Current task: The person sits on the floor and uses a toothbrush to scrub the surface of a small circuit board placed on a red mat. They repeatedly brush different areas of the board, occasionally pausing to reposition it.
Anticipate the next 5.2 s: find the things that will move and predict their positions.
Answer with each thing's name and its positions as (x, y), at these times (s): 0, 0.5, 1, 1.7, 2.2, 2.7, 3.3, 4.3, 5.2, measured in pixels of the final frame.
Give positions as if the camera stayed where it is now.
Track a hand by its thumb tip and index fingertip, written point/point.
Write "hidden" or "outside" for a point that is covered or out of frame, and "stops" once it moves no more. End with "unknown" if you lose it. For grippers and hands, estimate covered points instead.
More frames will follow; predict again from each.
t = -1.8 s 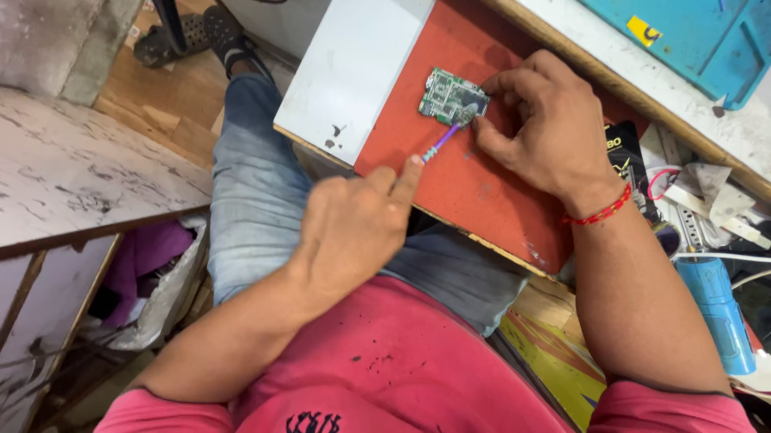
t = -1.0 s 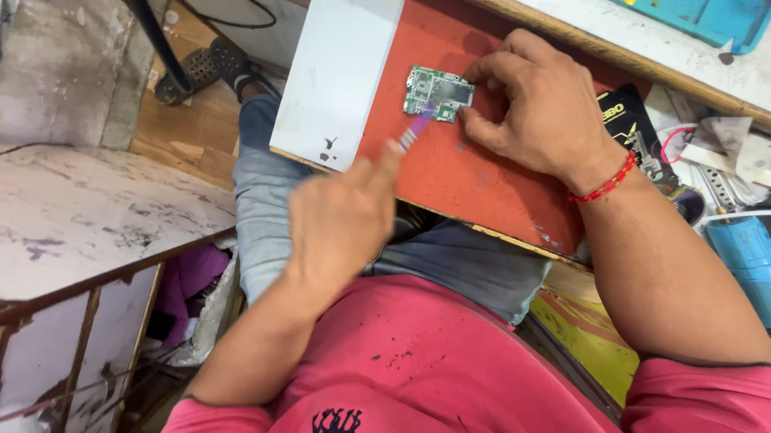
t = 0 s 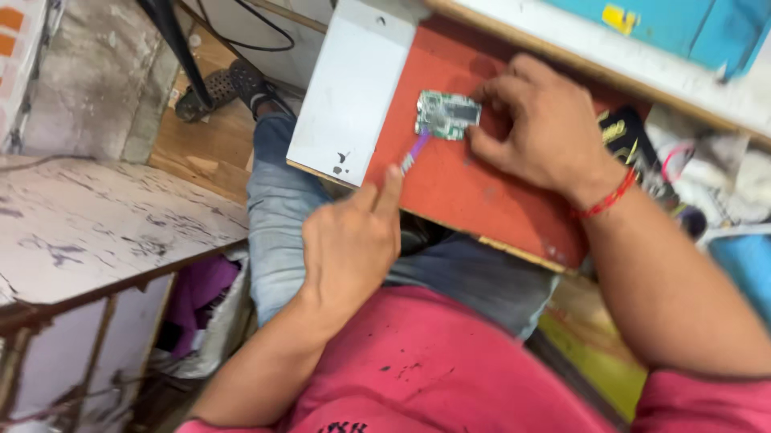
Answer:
purple and teal toothbrush: (411, 156) (405, 142) (409, 130) (387, 138) (405, 134) (497, 46) (433, 101) (418, 118) (402, 119)
small green circuit board: (447, 114) (436, 105) (437, 111) (433, 110) (419, 109) (419, 109) (419, 119) (414, 110) (414, 104)
left hand: (391, 201)/(394, 162) (378, 192)/(386, 153) (382, 182)/(389, 138) (371, 184)/(376, 151) (387, 181)/(401, 170) (385, 128)/(369, 81) (390, 145)/(374, 72) (393, 146)/(376, 90) (387, 131)/(367, 86)
right hand: (475, 125)/(480, 98) (464, 115)/(469, 85) (465, 121)/(473, 87) (459, 127)/(468, 95) (435, 159)/(415, 146) (505, 80)/(497, 50) (462, 148)/(440, 98) (458, 167)/(427, 119) (446, 173)/(407, 117)

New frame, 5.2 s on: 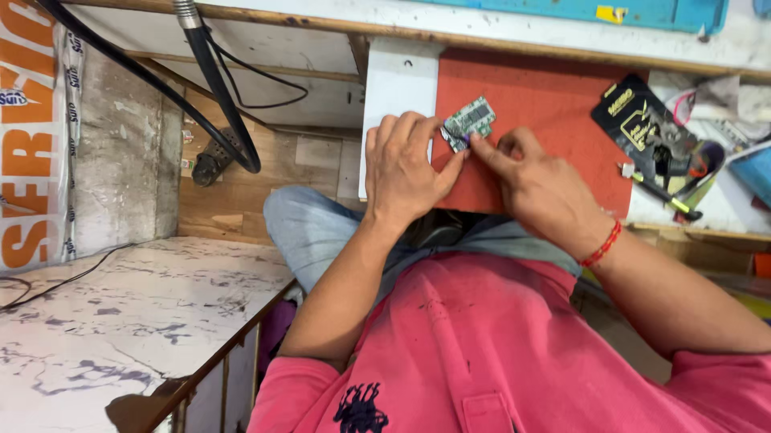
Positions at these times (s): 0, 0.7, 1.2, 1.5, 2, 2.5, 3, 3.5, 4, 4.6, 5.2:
purple and teal toothbrush: (466, 138) (477, 129) (484, 119) (501, 113) (487, 118) (490, 106) (485, 110) (488, 120) (468, 109) (457, 115) (458, 140)
left hand: (461, 152)/(440, 121) (464, 151)/(442, 121) (464, 155)/(441, 125) (465, 156)/(441, 125) (463, 154)/(439, 124) (461, 149)/(437, 114) (461, 153)/(440, 121) (461, 157)/(444, 129) (454, 150)/(435, 104) (456, 156)/(442, 107) (452, 146)/(437, 94)
right hand: (510, 172)/(471, 137) (520, 167)/(485, 132) (522, 156)/(490, 122) (529, 149)/(508, 112) (520, 155)/(491, 116) (517, 137)/(498, 105) (518, 145)/(487, 104) (517, 155)/(491, 118) (505, 147)/(474, 106) (490, 147)/(466, 114) (493, 169)/(461, 143)

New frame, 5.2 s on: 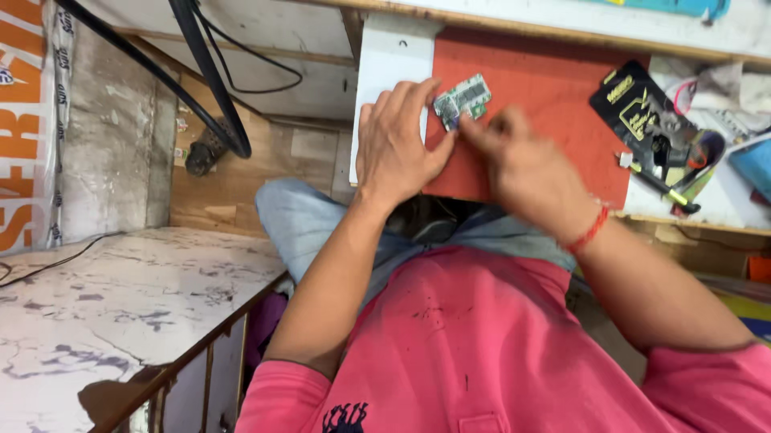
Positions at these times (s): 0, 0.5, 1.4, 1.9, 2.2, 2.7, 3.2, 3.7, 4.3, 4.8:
purple and teal toothbrush: (458, 119) (456, 112) (480, 72) (476, 96) (463, 113) (482, 88) (488, 86) (460, 103) (493, 61) (474, 85)
small green circuit board: (461, 101) (465, 87) (462, 88) (462, 93) (466, 86) (462, 87) (462, 90) (464, 82) (464, 88) (460, 95)
left hand: (452, 125)/(437, 69) (455, 121)/(433, 73) (459, 124)/(437, 93) (456, 123)/(436, 97) (456, 121)/(435, 90) (458, 122)/(434, 91) (458, 124)/(433, 93) (456, 119)/(433, 92) (458, 124)/(431, 93) (456, 128)/(429, 82)
right hand: (493, 149)/(461, 122) (509, 148)/(467, 114) (514, 121)/(486, 81) (512, 136)/(479, 101) (506, 146)/(471, 112) (516, 128)/(487, 90) (524, 131)/(495, 87) (499, 141)/(468, 105) (522, 96)/(502, 62) (512, 123)/(479, 90)

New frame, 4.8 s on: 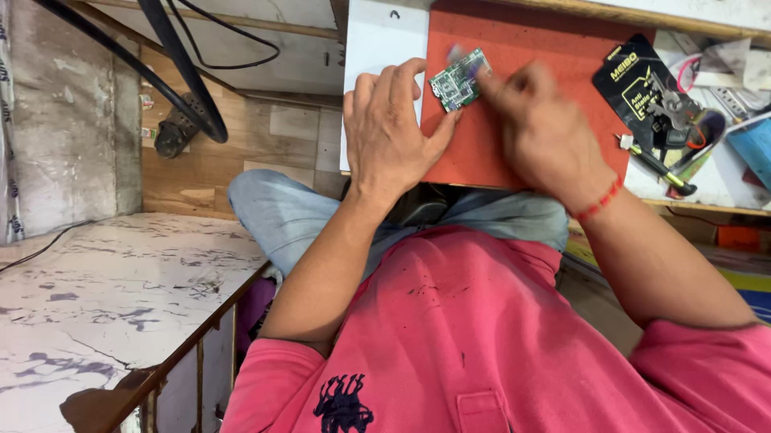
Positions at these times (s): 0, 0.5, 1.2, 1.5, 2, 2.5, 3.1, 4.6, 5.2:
purple and teal toothbrush: (473, 70) (459, 91) (468, 98) (482, 108) (445, 74) (488, 71) (458, 97) (451, 65) (483, 53)
small green circuit board: (459, 82) (462, 75) (467, 74) (465, 71) (469, 70) (458, 78) (456, 79) (452, 59) (458, 77)
left hand: (455, 116)/(427, 67) (454, 111)/(425, 61) (456, 109)/(435, 73) (458, 109)/(433, 67) (455, 113)/(434, 64) (452, 116)/(427, 82) (450, 108)/(428, 71) (447, 100)/(420, 53) (448, 112)/(427, 81)
right hand: (512, 112)/(479, 76) (505, 128)/(465, 94) (516, 137)/(477, 100) (517, 144)/(486, 104) (489, 121)/(460, 79) (516, 108)/(496, 68) (495, 131)/(467, 96) (500, 102)/(463, 65) (520, 97)/(491, 51)

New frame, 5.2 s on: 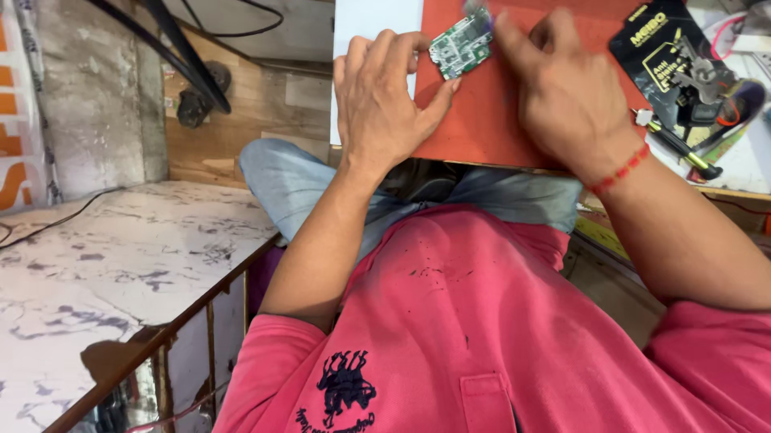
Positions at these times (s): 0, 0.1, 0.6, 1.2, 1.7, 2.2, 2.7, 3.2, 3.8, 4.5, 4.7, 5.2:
purple and teal toothbrush: (489, 19) (458, 66) (480, 58) (468, 62) (464, 47) (477, 58) (500, 29) (492, 53) (496, 50) (503, 27) (497, 36) (504, 49)
left hand: (451, 86)/(428, 52) (449, 83)/(427, 50) (450, 83)/(426, 43) (449, 86)/(424, 47) (450, 87)/(426, 48) (456, 79)/(431, 41) (457, 83)/(435, 45) (457, 81)/(435, 42) (458, 77)/(435, 37) (457, 83)/(434, 43) (458, 80)/(434, 42) (461, 77)/(434, 27)
right hand: (530, 67)/(498, 16) (519, 102)/(470, 67) (529, 100)/(487, 52) (509, 103)/(477, 62) (509, 97)/(475, 48) (523, 96)/(488, 53) (535, 71)/(508, 27) (532, 95)/(504, 52) (541, 91)/(507, 51) (538, 66)/(516, 25) (538, 74)/(505, 34) (535, 80)/(508, 39)

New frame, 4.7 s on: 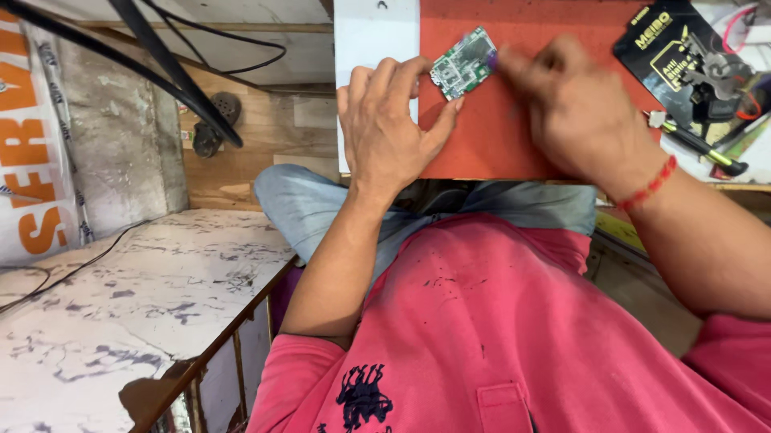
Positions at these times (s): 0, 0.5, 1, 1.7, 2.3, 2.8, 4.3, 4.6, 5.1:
purple and teal toothbrush: (492, 58) (499, 71) (458, 93) (436, 136) (451, 180) (400, 135) (445, 92) (447, 96) (422, 106)
small green circuit board: (463, 64) (459, 65) (452, 75) (460, 63) (460, 63) (460, 63) (426, 66) (424, 69) (431, 70)
left hand: (456, 103)/(429, 70) (459, 100)/(429, 56) (449, 108)/(422, 59) (437, 132)/(447, 116) (442, 191)/(462, 184) (378, 203)/(384, 161) (443, 140)/(431, 108) (445, 152)/(433, 109) (418, 165)/(408, 121)
right hand: (535, 91)/(499, 56) (532, 98)/(502, 61) (511, 119)/(467, 89) (448, 184)/(453, 128) (488, 178)/(471, 157) (502, 70)/(486, 9) (461, 71)/(462, 33) (461, 76)/(461, 31) (465, 84)/(462, 34)

